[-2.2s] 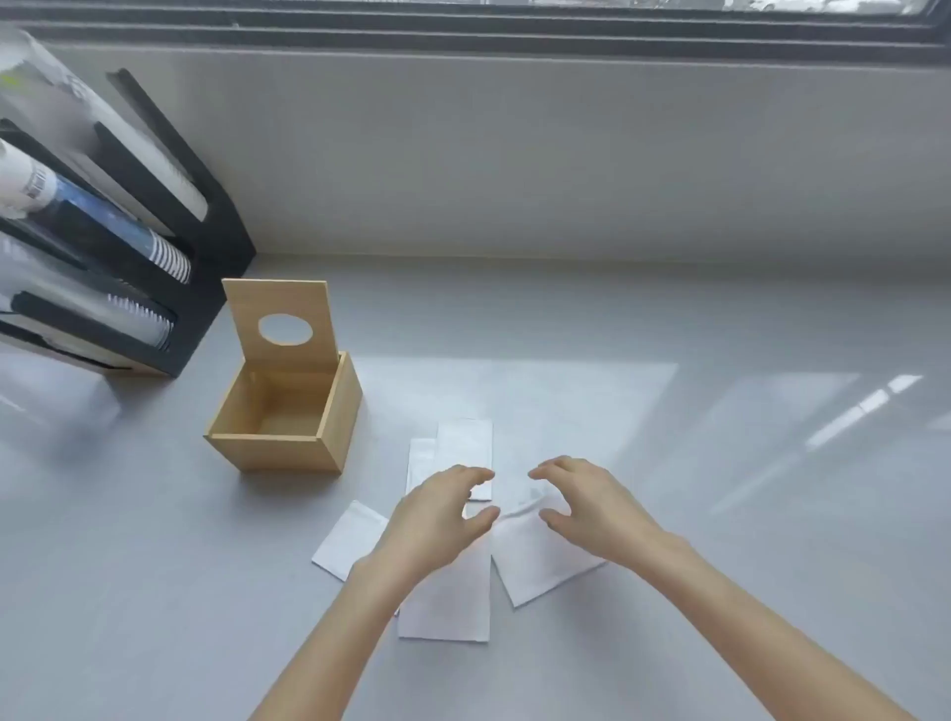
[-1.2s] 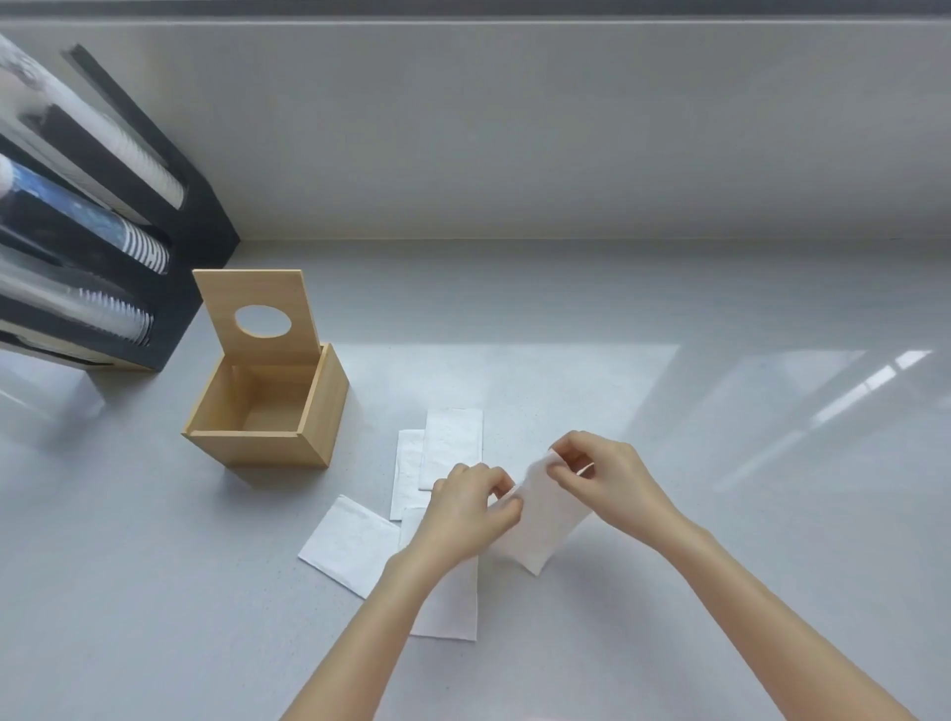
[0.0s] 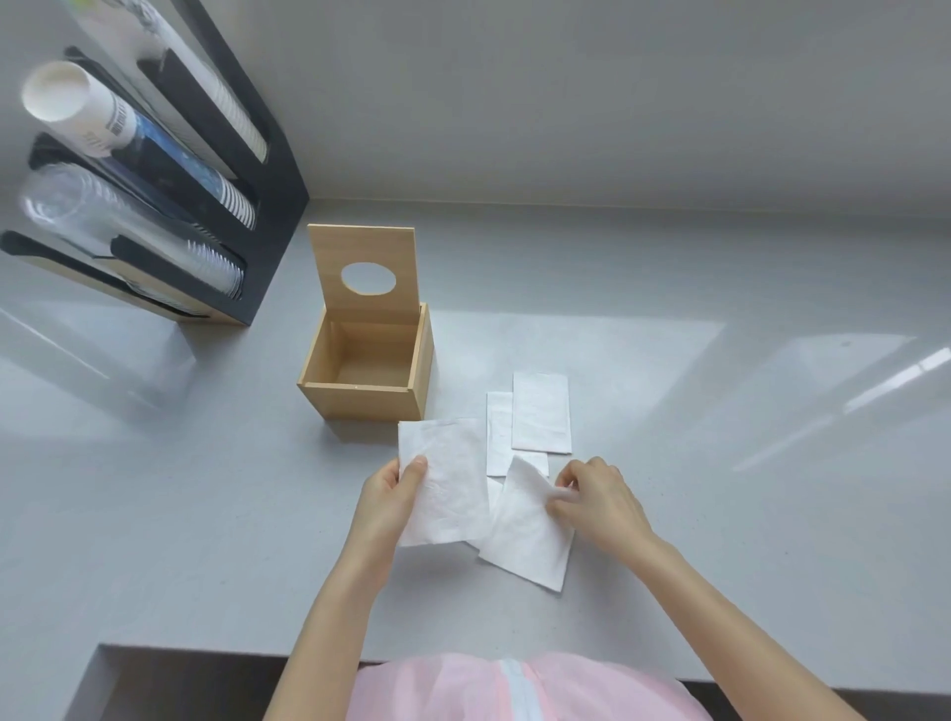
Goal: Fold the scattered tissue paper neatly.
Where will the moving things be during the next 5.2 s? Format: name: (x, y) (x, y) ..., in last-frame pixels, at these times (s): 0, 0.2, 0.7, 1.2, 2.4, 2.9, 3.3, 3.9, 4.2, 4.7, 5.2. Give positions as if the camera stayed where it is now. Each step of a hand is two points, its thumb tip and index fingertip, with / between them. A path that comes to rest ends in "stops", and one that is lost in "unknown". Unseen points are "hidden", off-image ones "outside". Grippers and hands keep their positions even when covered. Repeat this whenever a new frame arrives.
white folded tissue: (443, 480) (440, 483) (419, 501) hidden hidden hidden hidden hidden hidden hidden hidden
white folded tissue: (529, 525) (543, 514) (476, 497) (434, 503) (389, 531) (394, 528) hidden hidden hidden hidden hidden
white folded tissue: (490, 508) (490, 508) (490, 508) (490, 508) (450, 518) (420, 493) (417, 523) (435, 507) (442, 502) (452, 507) (452, 506)
left hand: (423, 454)/(445, 457) (416, 460)/(440, 461) (416, 467)/(454, 467) (407, 489)/(431, 485) (356, 521)/(377, 514) (375, 506)/(403, 492) (395, 499)/(420, 489) (423, 496)/(432, 483) (427, 490)/(436, 477) (435, 490)/(445, 479) (431, 488)/(444, 478)
right hand: (556, 494)/(558, 488) (563, 479)/(560, 482) (476, 447)/(461, 446) (443, 461)/(439, 470) (463, 479)/(458, 479) (438, 462)/(431, 469) (432, 488)/(432, 497) (508, 421)/(506, 421) (553, 422)/(582, 405) (560, 427)/(564, 427) (535, 422)/(533, 402)

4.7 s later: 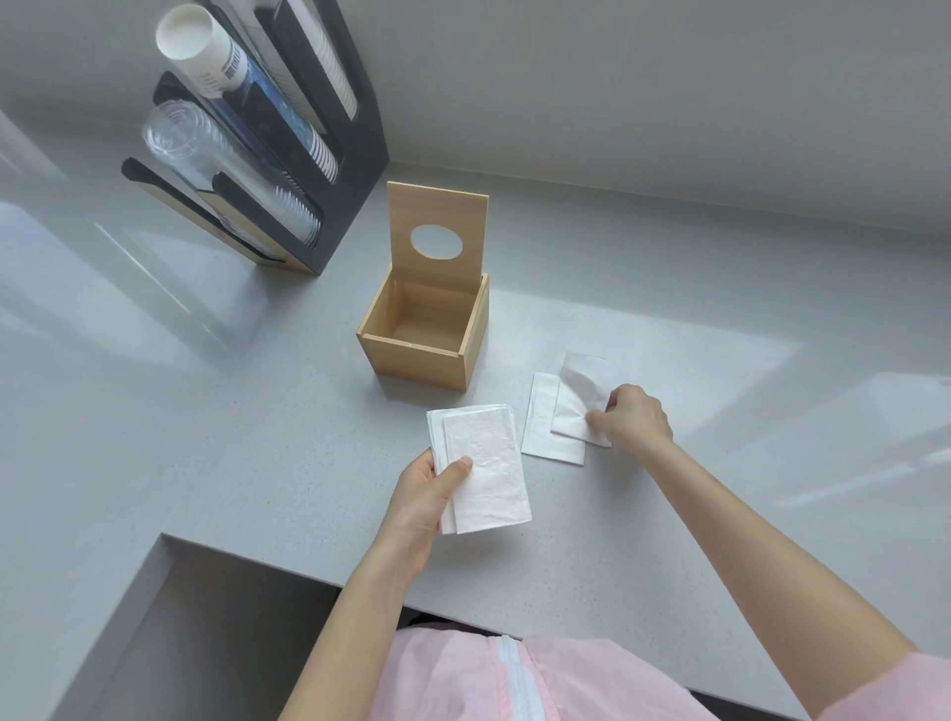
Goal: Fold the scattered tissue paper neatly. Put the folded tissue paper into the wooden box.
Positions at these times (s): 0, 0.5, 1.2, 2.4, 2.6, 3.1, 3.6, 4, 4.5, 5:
white folded tissue: (585, 397) (576, 393) (487, 466) (475, 468) (476, 471) hidden hidden hidden hidden hidden
white folded tissue: (544, 422) (544, 422) (544, 422) (560, 420) (531, 408) (469, 475) (446, 454) (411, 391) (409, 319) (414, 299)
left hand: (471, 455)/(482, 446) (467, 452)/(482, 445) (454, 440)/(487, 437) (461, 457)/(473, 445) (460, 456)/(476, 448) (444, 454)/(470, 450) (438, 444)/(452, 433) (416, 395)/(424, 377) (387, 301)/(384, 292) (385, 282)/(383, 279)
right hand: (603, 419)/(607, 419) (580, 406)/(581, 386) (511, 460)/(507, 457) (574, 413)/(572, 409) (546, 410)/(537, 407) (489, 470)/(495, 475) (465, 452)/(474, 449) (452, 422)/(445, 422) (464, 327)/(458, 328) (470, 291)/(468, 292)

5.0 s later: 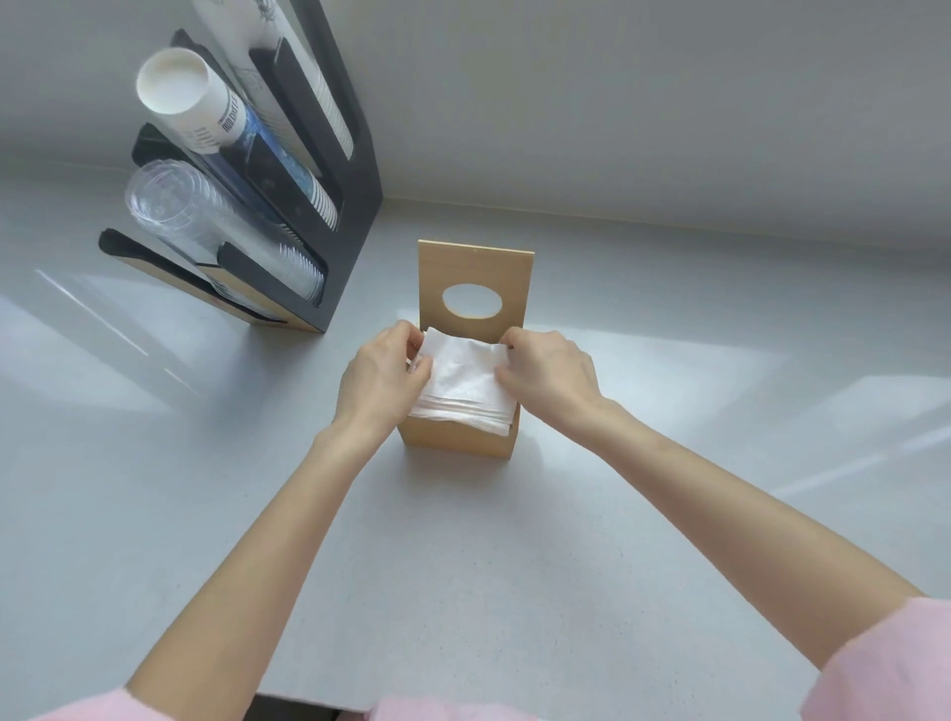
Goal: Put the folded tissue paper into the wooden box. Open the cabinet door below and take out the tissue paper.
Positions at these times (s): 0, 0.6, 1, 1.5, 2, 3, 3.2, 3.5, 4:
white folded tissue: (464, 373) (461, 392) (466, 396) (471, 394) (471, 394) (471, 394) (471, 394) (471, 394) hidden
left hand: (420, 350)/(416, 345) (419, 375)/(431, 380) (419, 383)/(429, 395) (468, 399)/(465, 398) (453, 426)/(458, 406) outside outside outside outside
right hand: (518, 355)/(512, 354) (497, 373)/(480, 373) (504, 379)/(492, 390) (479, 418)/(486, 400) (507, 439)/(493, 420) outside/(554, 711) outside outside outside/(562, 716)

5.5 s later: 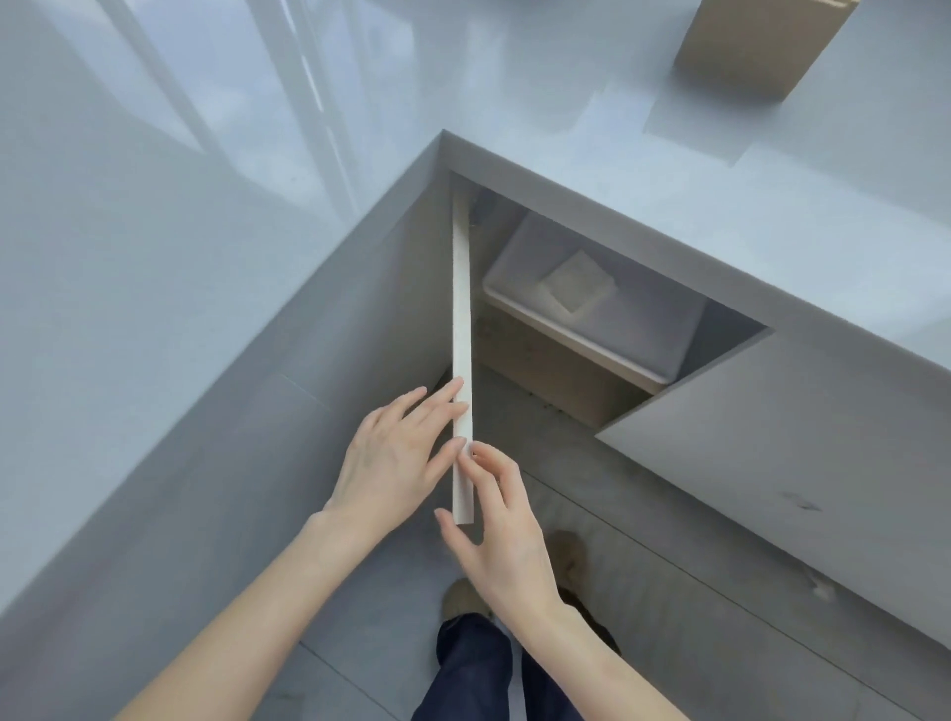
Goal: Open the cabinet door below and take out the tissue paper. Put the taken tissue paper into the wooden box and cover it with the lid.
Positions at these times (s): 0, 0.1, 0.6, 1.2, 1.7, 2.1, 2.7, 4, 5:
stack of white tissues: (576, 285) (576, 285) (576, 285) (576, 285) (576, 285) (576, 285) (573, 286) (540, 343) (678, 183)
white cabinet door: (462, 354) (450, 353) (434, 359) (365, 328) stops
left hand: (463, 434)/(463, 408) (439, 430)/(445, 400) (405, 430)/(415, 406) (542, 350)/(540, 302) (557, 318)/(545, 281) (548, 310)/(537, 281) (562, 295)/(539, 279) (527, 332)/(535, 334) (629, 153)/(648, 171)
right hand: (439, 507)/(456, 446) (413, 507)/(436, 444) (365, 512)/(401, 438) (550, 388)/(571, 339) (580, 351)/(593, 312) (570, 334)/(585, 306) (579, 287)/(608, 274) (575, 340)/(559, 340) (735, 193)/(705, 224)

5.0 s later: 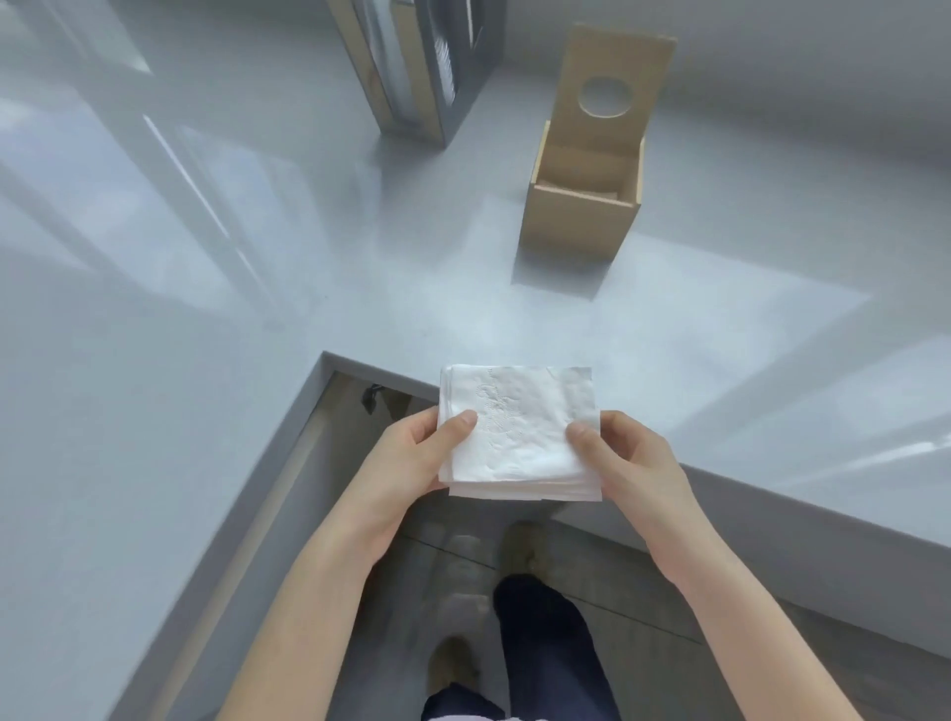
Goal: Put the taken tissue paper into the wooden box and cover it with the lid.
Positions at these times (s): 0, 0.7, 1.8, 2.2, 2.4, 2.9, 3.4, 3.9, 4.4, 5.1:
stack of white tissues: (520, 431) (641, 185) (606, 120) (599, 144) (599, 153) (598, 156) (598, 156) (606, 114) stops
left hand: (474, 408)/(498, 408) (562, 202)/(562, 203) (554, 136)/(546, 135) (544, 163)/(556, 147) (539, 169)/(555, 154) (564, 178)/(559, 181) (573, 169)/(574, 178) (593, 41)/outside (591, 41)/(595, 27) (575, 112)/(586, 113)
right hand: (572, 419)/(558, 438) (663, 207)/(648, 214) (644, 149)/(643, 149) (637, 178)/(622, 171) (636, 183)/(619, 175) (624, 175)/(605, 185) (618, 179)/(592, 190) (663, 51)/(664, 18) (665, 61)/(652, 46) (651, 125)/(633, 129)

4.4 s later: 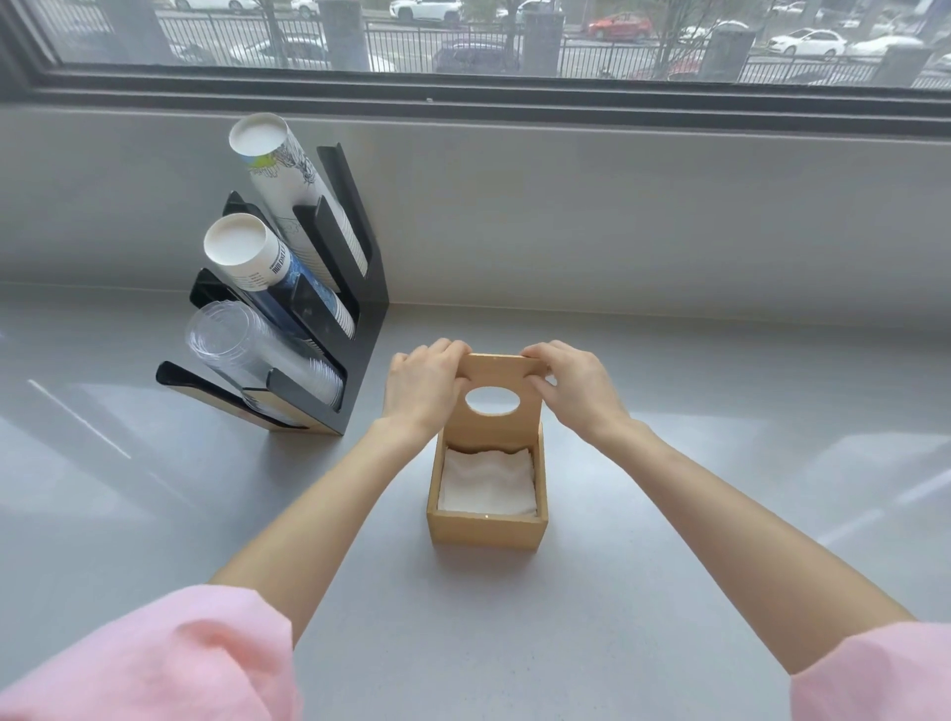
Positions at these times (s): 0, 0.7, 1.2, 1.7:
wooden box lid with oval hole: (492, 398) (494, 432) (495, 450) (495, 450)
left hand: (461, 369)/(463, 347) (462, 452)/(473, 437) (455, 493)/(469, 475) (465, 495)/(468, 478)
right hand: (537, 374)/(521, 356) (540, 454)/(524, 441) (536, 498)/(523, 481) (529, 507)/(521, 484)

